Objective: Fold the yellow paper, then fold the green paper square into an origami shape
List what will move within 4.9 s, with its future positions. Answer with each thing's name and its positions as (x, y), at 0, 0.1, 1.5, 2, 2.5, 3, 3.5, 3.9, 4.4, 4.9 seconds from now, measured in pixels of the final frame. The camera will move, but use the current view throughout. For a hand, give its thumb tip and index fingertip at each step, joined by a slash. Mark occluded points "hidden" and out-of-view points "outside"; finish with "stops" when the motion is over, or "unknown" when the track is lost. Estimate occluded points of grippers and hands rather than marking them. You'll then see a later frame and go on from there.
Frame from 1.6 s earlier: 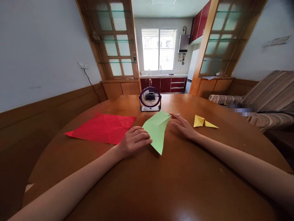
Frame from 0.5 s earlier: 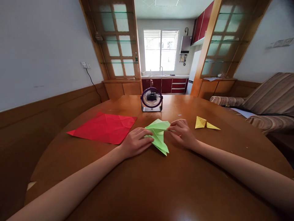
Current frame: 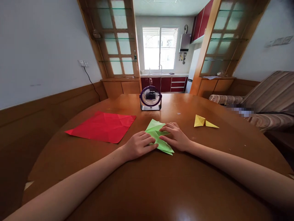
green origami paper: (158, 134) (157, 135) (158, 132) (159, 130) (159, 129) (158, 130) (156, 126) (153, 123) (151, 124) (151, 126)
left hand: (155, 145)/(158, 146) (156, 146)/(158, 146) (149, 130)/(150, 128) (151, 136)/(154, 129) (151, 136)/(154, 131) (152, 136)/(153, 132) (148, 130)/(145, 128) (147, 130)/(143, 124) (148, 130)/(145, 124) (148, 131)/(146, 127)
right hand: (160, 137)/(160, 134) (158, 137)/(159, 134) (164, 135)/(162, 137) (164, 135)/(161, 134) (165, 136)/(162, 136) (163, 135)/(161, 135) (163, 137)/(160, 138) (162, 138)/(158, 134) (165, 131)/(163, 124) (164, 130)/(165, 120)

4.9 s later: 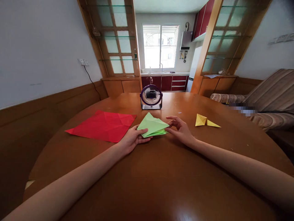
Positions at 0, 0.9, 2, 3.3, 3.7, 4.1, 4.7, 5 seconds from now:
left hand: (149, 130)/(146, 126) (146, 131)/(145, 126) (149, 130)/(147, 118) (150, 138)/(155, 137) (154, 139)/(156, 140) (148, 137)/(150, 137) (144, 135)/(147, 135) (147, 135)/(149, 137)
right hand: (165, 130)/(166, 119) (165, 133)/(166, 128) (167, 131)/(164, 131) (163, 140)/(160, 134) (163, 138)/(161, 140) (165, 139)/(164, 143) (165, 137)/(165, 141) (165, 137)/(165, 141)

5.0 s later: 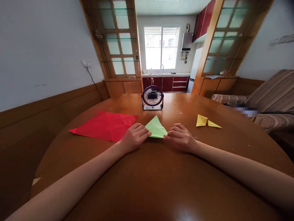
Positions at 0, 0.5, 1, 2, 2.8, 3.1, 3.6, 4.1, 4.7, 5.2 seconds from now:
green origami paper: (156, 128) (156, 128) (156, 128) (155, 128) (156, 127) (156, 127) (151, 124) (153, 120) (154, 126) (156, 126)
left hand: (149, 134)/(151, 136) (147, 133)/(150, 133) (145, 135)/(149, 134) (143, 131)/(145, 130) (151, 137)/(156, 136) (151, 136)/(156, 134) (145, 122)/(145, 121) (138, 116)/(143, 115) (140, 122)/(143, 111) (156, 145)/(156, 121)
right hand: (166, 137)/(166, 140) (167, 137)/(167, 140) (168, 136)/(168, 139) (169, 136)/(168, 139) (167, 137)/(165, 139) (167, 138)/(162, 136) (167, 133)/(165, 122) (169, 131)/(165, 130) (164, 145)/(161, 143) (164, 140)/(162, 142)

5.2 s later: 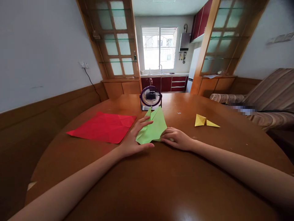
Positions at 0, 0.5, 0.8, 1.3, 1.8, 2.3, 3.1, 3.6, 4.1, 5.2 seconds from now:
green origami paper: (153, 127) (154, 125) (155, 124) (154, 126) (156, 124) (157, 123) (157, 123) (158, 123) (157, 126) (163, 129)
left hand: (154, 146)/(153, 122) (153, 141)/(157, 128) (147, 130)/(153, 127) (155, 145)/(154, 121) (146, 131)/(151, 123) (148, 134)/(152, 125) (145, 131)/(150, 119) (148, 129)/(137, 110) (152, 132)/(154, 126) (157, 143)/(161, 127)
right hand: (162, 141)/(161, 142) (163, 136)/(163, 139) (164, 136)/(163, 138) (164, 137)/(163, 134) (164, 139)/(161, 138) (163, 140)/(156, 137) (165, 138)/(159, 136) (164, 140)/(160, 138) (163, 142)/(159, 140) (165, 142)/(160, 142)

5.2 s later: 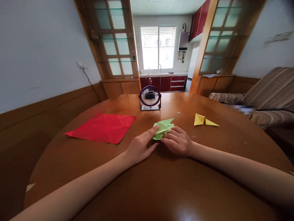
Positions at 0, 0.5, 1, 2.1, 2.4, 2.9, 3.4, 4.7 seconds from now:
green origami paper: (162, 128) (155, 125) (154, 130) (154, 132) (154, 132) (154, 130) (154, 132) (153, 129)
left hand: (156, 143)/(160, 126) (150, 137)/(159, 129) (152, 139)/(152, 129) (154, 141)/(153, 133) (153, 141)/(153, 133) (150, 136)/(151, 133) (150, 138)/(156, 137) (148, 136)/(152, 129)
right hand: (165, 141)/(159, 141) (164, 135)/(159, 133) (166, 133)/(163, 132) (164, 136)/(162, 136) (165, 135)/(163, 136) (166, 133)/(164, 133) (164, 136)/(160, 136) (165, 135)/(159, 131)

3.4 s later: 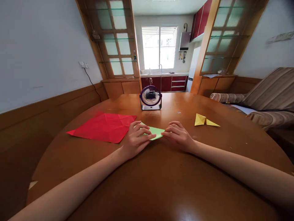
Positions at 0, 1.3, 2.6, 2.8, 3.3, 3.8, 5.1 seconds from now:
left hand: (151, 138)/(157, 137) (149, 135)/(153, 129) (150, 136)/(153, 131) (149, 135)/(154, 133) (152, 138)/(157, 134) (154, 139)/(158, 136) (148, 136)/(151, 125)
right hand: (165, 136)/(161, 135) (166, 135)/(160, 131) (167, 135)/(168, 135) (166, 136)/(167, 134) (166, 136)/(163, 136) (166, 138)/(163, 138) (167, 135)/(163, 134)

